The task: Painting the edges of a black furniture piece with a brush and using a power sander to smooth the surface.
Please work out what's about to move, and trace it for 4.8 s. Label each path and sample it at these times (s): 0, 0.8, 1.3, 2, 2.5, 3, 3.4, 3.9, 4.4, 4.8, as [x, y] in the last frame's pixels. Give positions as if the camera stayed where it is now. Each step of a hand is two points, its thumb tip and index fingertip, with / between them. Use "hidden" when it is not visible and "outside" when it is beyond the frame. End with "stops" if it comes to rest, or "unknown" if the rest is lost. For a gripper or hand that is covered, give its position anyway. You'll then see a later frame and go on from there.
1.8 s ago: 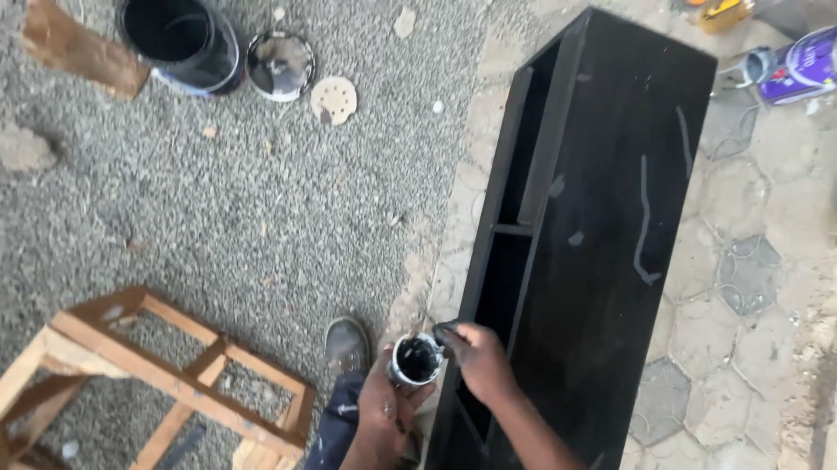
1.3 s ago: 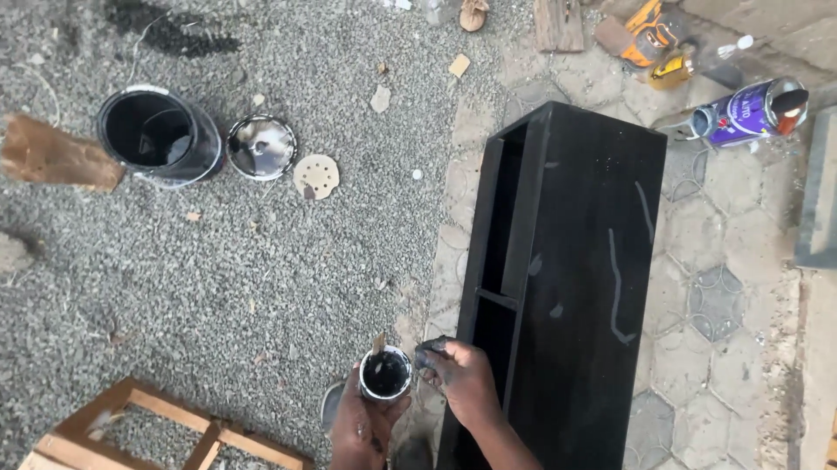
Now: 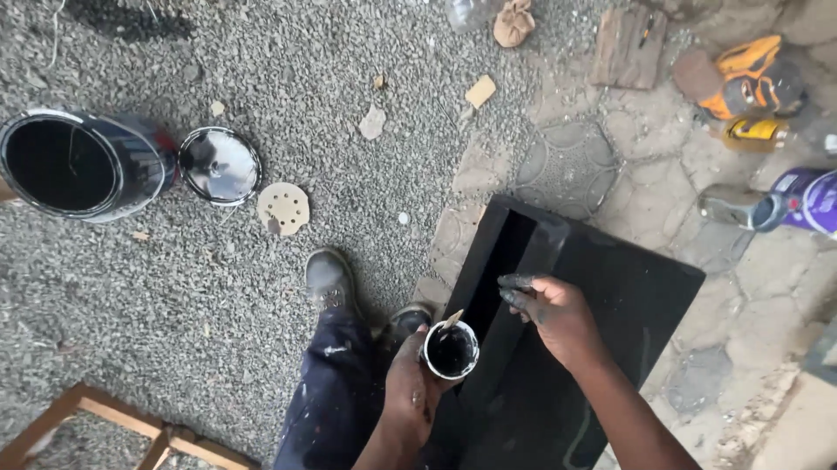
small white paint cup with wooden stick: [450, 350] [432, 289] [445, 271] [428, 254] [428, 254] [435, 254] [435, 251] [429, 252] [408, 245] [401, 244]
small black paint-soaked sponge: [514, 289] [501, 190] [490, 190] [505, 190] [499, 186] [489, 189] [490, 190] [483, 191] [491, 185] [478, 190]
left hand: [421, 328]/[439, 326] [407, 278]/[415, 272] [416, 265]/[427, 262] [402, 248]/[414, 245] [401, 248]/[414, 245] [405, 249]/[418, 247] [406, 247]/[418, 245] [399, 248]/[410, 243] [376, 241]/[386, 235] [369, 241]/[378, 233]
right hand: [510, 293]/[502, 282] [506, 190]/[507, 199] [495, 195]/[501, 199] [517, 192]/[509, 198] [516, 188]/[500, 197] [502, 191]/[497, 203] [494, 194]/[488, 185] [484, 197]/[480, 187] [489, 187]/[490, 179] [469, 187]/[473, 180]

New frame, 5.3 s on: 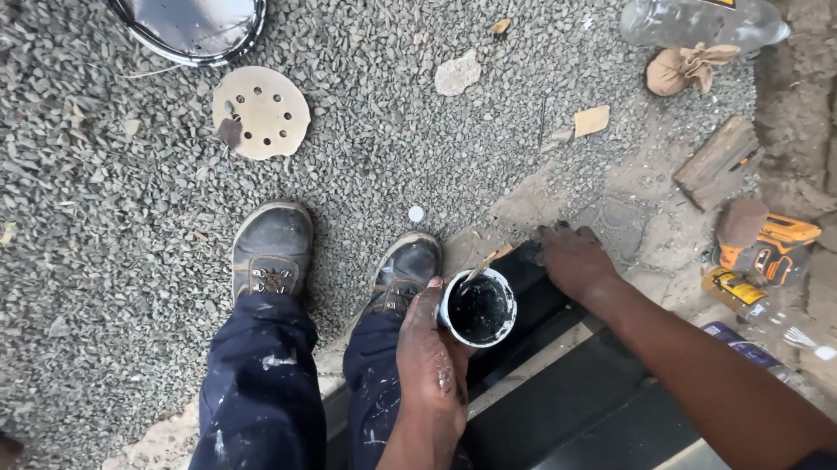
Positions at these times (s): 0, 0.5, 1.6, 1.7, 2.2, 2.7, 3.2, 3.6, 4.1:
small white paint cup with wooden stick: [479, 308] [457, 317] [391, 319] [403, 320] [417, 324] [411, 323] [423, 322] [422, 322] hidden
small black paint-soaked sponge: [541, 242] [545, 248] [478, 314] [532, 269] [549, 242] [546, 248] [560, 243] [551, 248] [555, 233]
left hand: [425, 284]/[439, 275] [409, 277]/[421, 266] [369, 271]/[377, 266] [376, 272]/[384, 265] [385, 278]/[394, 267] [382, 277]/[387, 270] [389, 276]/[391, 271] [391, 275]/[393, 270] unknown
right hand: [529, 235]/[533, 232] [513, 266]/[516, 268] [490, 317]/[489, 294] [529, 277]/[528, 254] [552, 244]/[556, 257] [554, 267]/[547, 269] [567, 251]/[555, 246] [564, 256]/[548, 267] [561, 255]/[551, 258]

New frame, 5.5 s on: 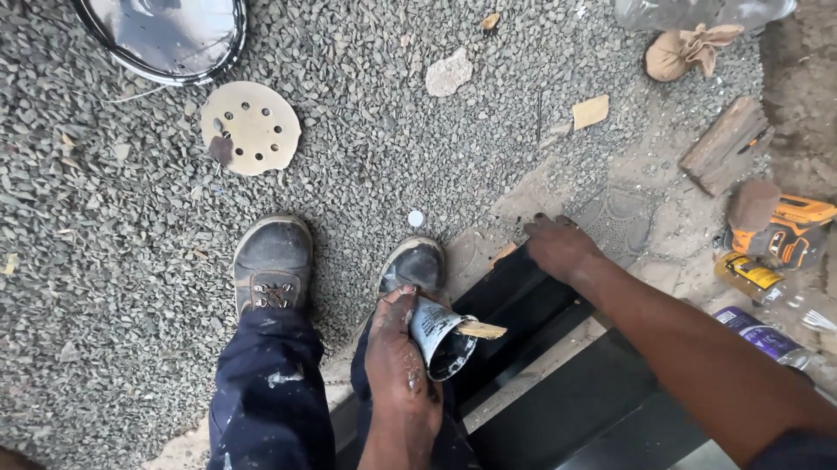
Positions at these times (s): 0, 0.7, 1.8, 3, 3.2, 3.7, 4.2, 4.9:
small white paint cup with wooden stick: hidden [434, 340] [452, 345] [524, 395] [492, 385] [506, 404] [567, 404] [653, 408]
small black paint-soaked sponge: [534, 231] [550, 236] [554, 234] [653, 353] [608, 408] [606, 428] [601, 430] [670, 431]
right hand: [531, 255]/[524, 244] [552, 251]/[544, 234] [556, 231]/[547, 218] [661, 361]/[640, 369] [582, 402]/[598, 440] [594, 462]/[585, 438] [603, 443]/[594, 396] [676, 440]/[662, 409]

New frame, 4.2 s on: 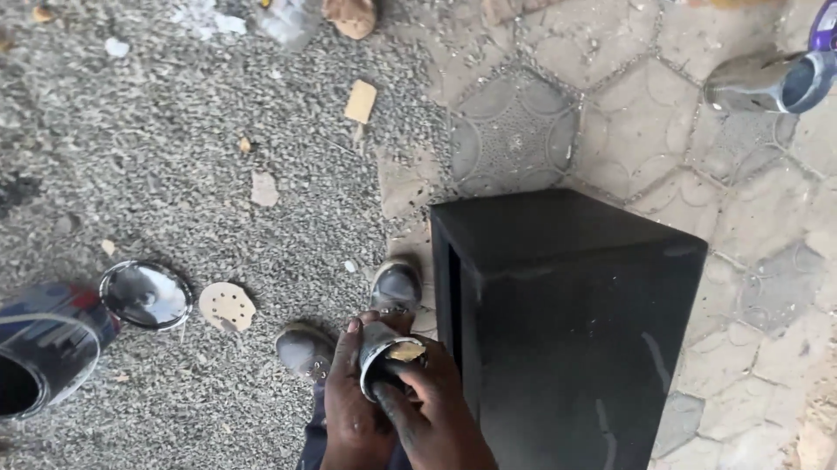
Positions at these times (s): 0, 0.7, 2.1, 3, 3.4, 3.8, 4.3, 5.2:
small white paint cup with wooden stick: [388, 362] [446, 326] [589, 344] [682, 170] [676, 164] [683, 115] [660, 132] [684, 133]
small black paint-soaked sponge: [385, 376] [468, 335] [620, 372] [683, 233] [766, 214] [774, 145] [702, 134] [745, 145]
left hand: [353, 320]/[396, 315] [411, 276]/[442, 276] [604, 303]/[562, 284] [693, 130]/[678, 143] [675, 125]/[675, 134] [698, 82]/[684, 86] [669, 93]/[668, 105] [694, 94]/[696, 109]
right hand: [379, 387]/[374, 355] [461, 343]/[465, 317] [618, 358]/[613, 343] [683, 232]/[677, 234] [760, 197]/[761, 205] [777, 128]/[770, 133] [718, 107]/[694, 104] [760, 129]/[736, 136]

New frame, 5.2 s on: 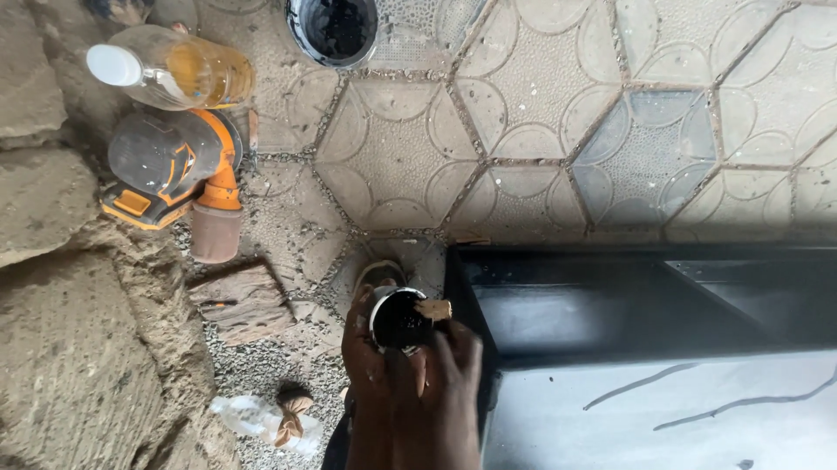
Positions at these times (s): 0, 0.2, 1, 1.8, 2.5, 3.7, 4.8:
small white paint cup with wooden stick: [402, 321] [407, 324] [417, 337] [412, 327] [409, 325] [417, 313] [479, 433]
small black paint-soaked sponge: [416, 339] [479, 334] [509, 332] [496, 285] [475, 250] [480, 254] outside
left hand: [365, 295]/[380, 290] [377, 295]/[383, 292] [386, 303]/[397, 302] [378, 303]/[386, 297] [368, 297]/[376, 287] [384, 288]/[397, 280] [452, 385]/[459, 380]
right hand: [398, 355]/[406, 333] [458, 351]/[467, 350] [499, 357]/[523, 352] [486, 298]/[485, 290] [482, 246]/[486, 243] [486, 261]/[493, 258] outside

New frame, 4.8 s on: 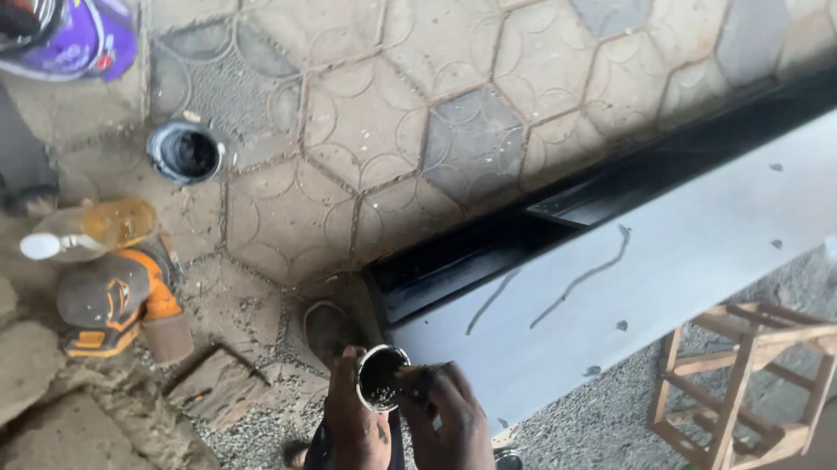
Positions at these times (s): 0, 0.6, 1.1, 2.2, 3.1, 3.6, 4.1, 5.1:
small white paint cup with wooden stick: [382, 379] [486, 461] outside outside hidden hidden hidden hidden
small black paint-soaked sponge: [415, 383] outside outside outside hidden hidden hidden hidden
left hand: [349, 354]/[357, 350] [461, 438]/[469, 436] outside outside unknown
right hand: [399, 401]/[406, 390] outside outside outside unknown

